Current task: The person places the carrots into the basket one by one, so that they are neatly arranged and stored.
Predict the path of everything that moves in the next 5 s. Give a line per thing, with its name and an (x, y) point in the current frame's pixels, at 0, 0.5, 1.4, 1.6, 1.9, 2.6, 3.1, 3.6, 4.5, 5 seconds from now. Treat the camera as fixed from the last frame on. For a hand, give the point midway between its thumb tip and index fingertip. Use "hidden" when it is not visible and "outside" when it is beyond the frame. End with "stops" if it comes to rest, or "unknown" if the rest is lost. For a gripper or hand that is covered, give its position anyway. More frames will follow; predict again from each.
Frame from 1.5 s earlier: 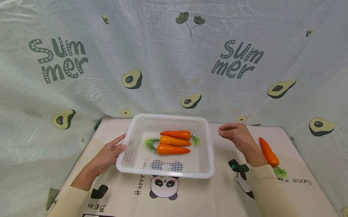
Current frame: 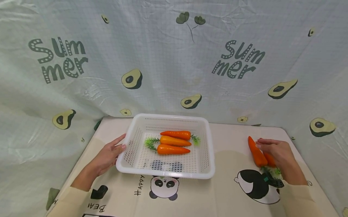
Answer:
orange carrot with green leaves: (257, 154) (257, 154) (254, 151) (253, 151) (251, 150) (244, 145) (241, 143) (237, 141) (225, 139) (216, 140)
right hand: (254, 142) (258, 148) (251, 152) (251, 152) (250, 152) (244, 148) (240, 145) (235, 143) (224, 141) (216, 143)

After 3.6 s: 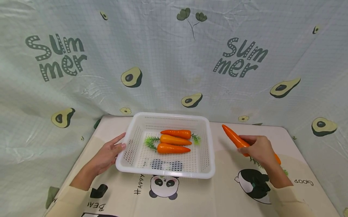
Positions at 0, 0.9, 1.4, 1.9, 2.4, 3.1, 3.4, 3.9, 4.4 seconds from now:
orange carrot with green leaves: (238, 141) (226, 138) (217, 140) (209, 141) (203, 141) (192, 142) (188, 142) (181, 144) (176, 144)
right hand: (236, 143) (224, 141) (217, 143) (209, 144) (203, 145) (193, 145) (189, 146) (182, 147) (178, 147)

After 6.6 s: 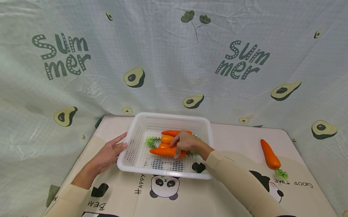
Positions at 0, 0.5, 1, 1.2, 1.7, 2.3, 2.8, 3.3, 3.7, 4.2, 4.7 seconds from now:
right hand: (170, 152) (171, 153) (172, 153) (173, 154) (175, 153) (181, 141) (198, 133) (212, 133) (223, 133) (233, 134) (243, 136)

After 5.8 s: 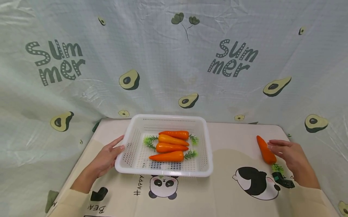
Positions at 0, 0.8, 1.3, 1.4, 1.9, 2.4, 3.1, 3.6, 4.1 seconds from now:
orange carrot with green leaves: (266, 151) (266, 150) (263, 149) (262, 148) (253, 142) (248, 140) (239, 138) (232, 139) (225, 140)
right hand: (264, 143) (266, 153) (264, 153) (262, 152) (255, 147) (250, 146) (241, 143) (234, 143) (228, 144)

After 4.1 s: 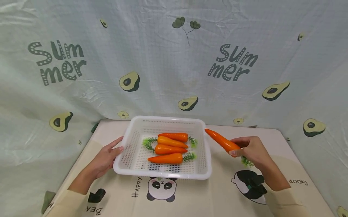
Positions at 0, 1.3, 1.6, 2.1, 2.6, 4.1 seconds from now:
orange carrot with green leaves: (224, 143) (208, 144) (204, 145) (198, 144) (192, 145) (176, 152)
right hand: (227, 147) (212, 147) (209, 148) (204, 148) (198, 148) (181, 155)

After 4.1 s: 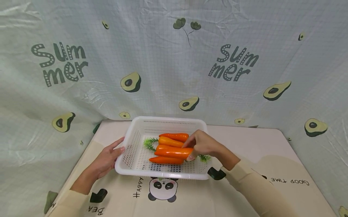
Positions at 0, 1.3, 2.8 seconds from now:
orange carrot with green leaves: (177, 153) (166, 159) (168, 159)
right hand: (182, 155) (172, 159) (172, 158)

